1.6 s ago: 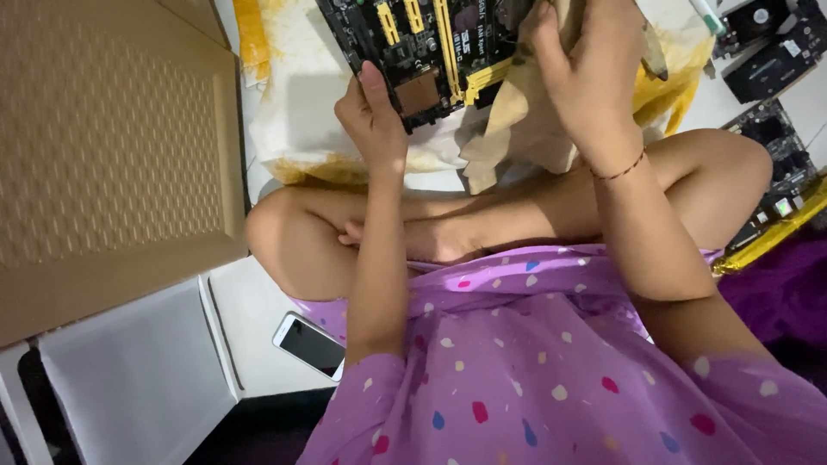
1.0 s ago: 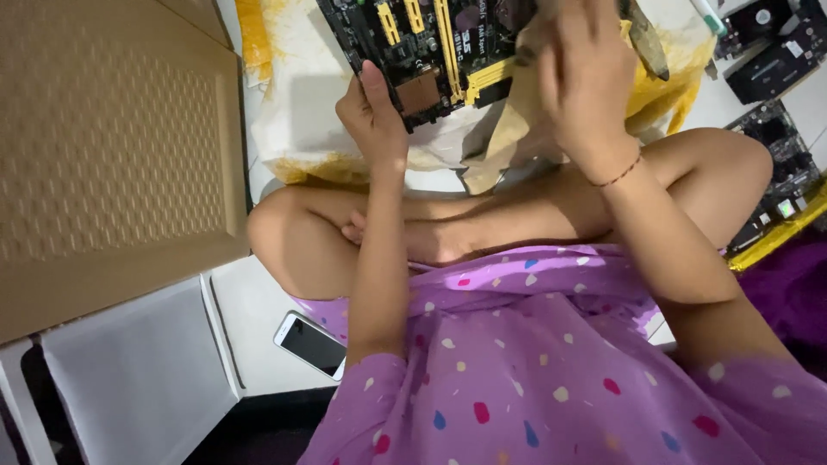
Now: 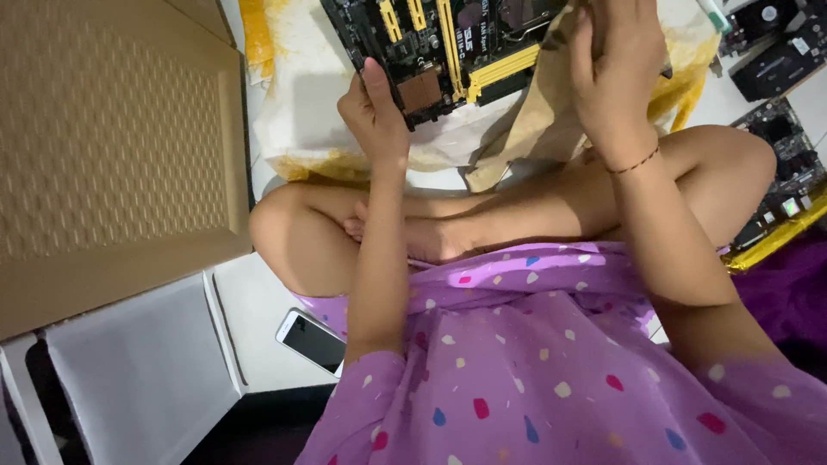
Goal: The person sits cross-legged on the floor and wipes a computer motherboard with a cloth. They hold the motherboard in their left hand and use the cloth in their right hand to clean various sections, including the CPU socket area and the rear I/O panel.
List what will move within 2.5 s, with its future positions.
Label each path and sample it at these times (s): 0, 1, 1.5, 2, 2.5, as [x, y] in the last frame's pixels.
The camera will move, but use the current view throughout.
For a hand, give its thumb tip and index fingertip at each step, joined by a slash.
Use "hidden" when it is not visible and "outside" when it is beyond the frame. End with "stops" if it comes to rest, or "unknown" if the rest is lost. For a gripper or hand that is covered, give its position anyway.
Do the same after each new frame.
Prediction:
black motherboard with yellow slots: [463, 26] [466, 31] [465, 30] [462, 32] [451, 43]

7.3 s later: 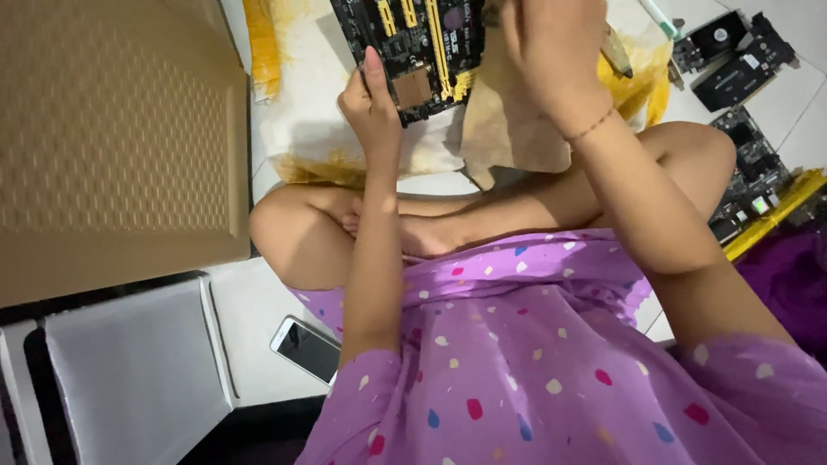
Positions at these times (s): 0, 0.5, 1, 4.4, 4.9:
black motherboard with yellow slots: [446, 32] [442, 35] [435, 43] [451, 40] [505, 60]
beige cloth: hidden [492, 119] [474, 126] hidden [591, 75]
left hand: [373, 62]/[378, 105] [373, 61]/[375, 105] [374, 62]/[374, 107] [377, 84]/[375, 121] [423, 87]/[410, 116]

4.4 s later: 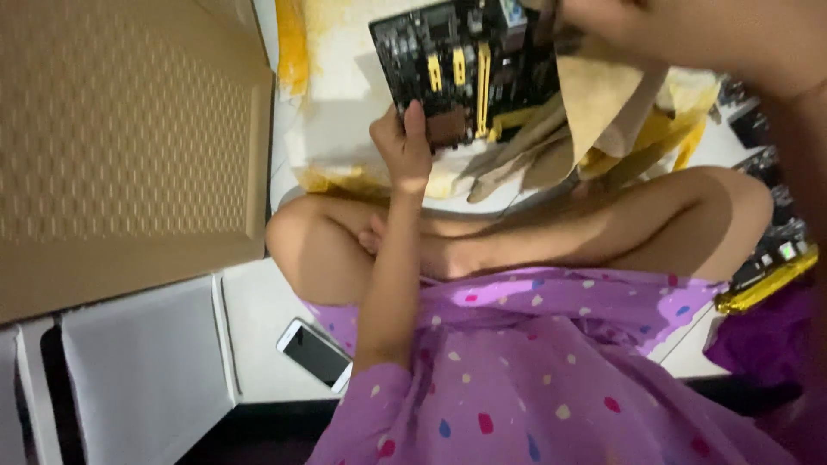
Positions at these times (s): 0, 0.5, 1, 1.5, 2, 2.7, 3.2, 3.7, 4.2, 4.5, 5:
black motherboard with yellow slots: [494, 65] [547, 90] [551, 86] [538, 37] [501, 32] [477, 38] [473, 51] [496, 30] [507, 24] [484, 18] [515, 34]
beige cloth: hidden [639, 121] [719, 173] [633, 117] [703, 179] [686, 148] [688, 148] [696, 146] [700, 120] [685, 114] [756, 163]
wooden-handled paintbrush: [645, 87] [645, 87] [645, 87] [645, 87] [645, 87] [645, 87] [645, 87] [645, 87] [658, 101] [650, 79] [627, 71]
left hand: [412, 103]/[405, 138] [459, 111]/[441, 136] [395, 102]/[381, 138] [401, 89]/[383, 113] [409, 57]/[411, 66] [397, 38]/[366, 85] [394, 51]/[361, 93] [408, 41]/[382, 83] [410, 29]/[393, 65] [397, 52]/[402, 56] [417, 100]/[390, 124]

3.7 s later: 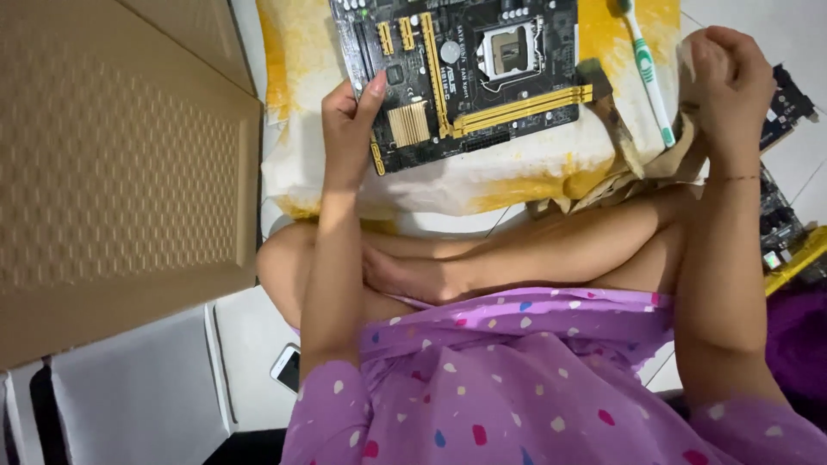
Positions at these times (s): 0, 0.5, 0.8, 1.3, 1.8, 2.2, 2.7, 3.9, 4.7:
black motherboard with yellow slots: [463, 67] [471, 62] [451, 55] [481, 70] [503, 82] [513, 92] [509, 87] [521, 103] [529, 106]
beige cloth: [665, 161] [663, 139] [648, 134] [720, 177] [697, 162] [622, 121] [579, 127] [608, 139] [603, 137]
wooden-handled paintbrush: [614, 119] [617, 125] [605, 108] [576, 106] stops
left hand: [381, 80]/[359, 119] [381, 71]/[368, 103] [372, 89]/[377, 93] [393, 133]/[370, 156] [402, 156]/[385, 149] [408, 162]/[409, 131] [408, 164]/[406, 134] [414, 169]/[412, 132] [416, 174]/[415, 137]
right hand: [703, 48]/[701, 34] [627, 119]/[655, 93] [613, 108]/[631, 103] outside/[807, 87] outside/[821, 72] outside/[695, 2] [643, 49]/[616, 40] [719, 9]/[676, 6] [710, 30]/[696, 22]

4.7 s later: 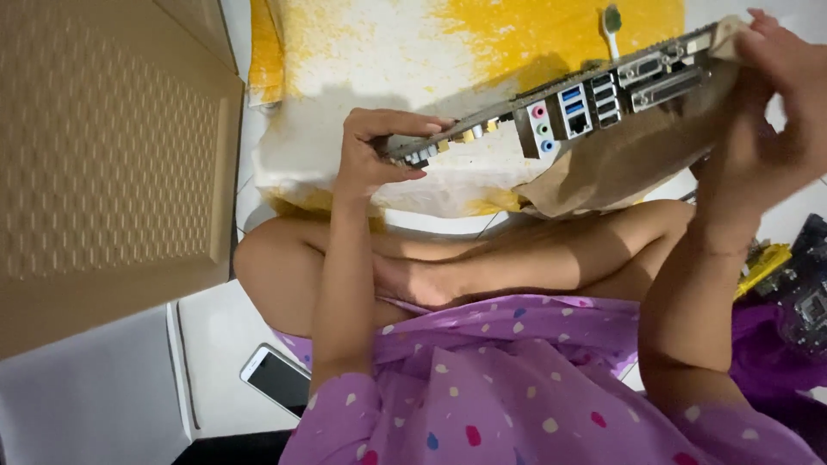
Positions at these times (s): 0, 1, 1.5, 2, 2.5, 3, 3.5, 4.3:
beige cloth: [633, 149] [560, 163] [578, 179] [575, 212] [537, 185] [547, 196] [542, 200] [574, 180]
right hand: [758, 50]/[748, 41] [610, 152]/[601, 127] [617, 167]/[647, 165] [669, 176]/[677, 175] [570, 105]/[556, 101] [590, 135]/[563, 128] [584, 166]/[572, 149] [642, 108]/[630, 86]

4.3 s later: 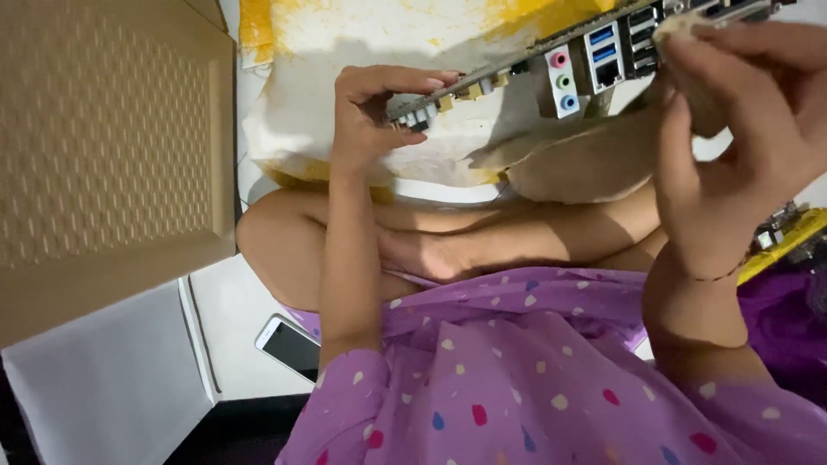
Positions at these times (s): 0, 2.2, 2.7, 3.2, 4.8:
black motherboard with yellow slots: [575, 62] [575, 69] [575, 73] [571, 63] [560, 48]
beige cloth: [601, 155] [648, 137] hidden hidden hidden
left hand: [433, 136]/[436, 91] [428, 143]/[434, 99] [428, 143]/[432, 96] [428, 138]/[434, 92] [425, 116]/[415, 77]
right hand: [693, 64]/[680, 36] [822, 28]/[800, 6] unknown

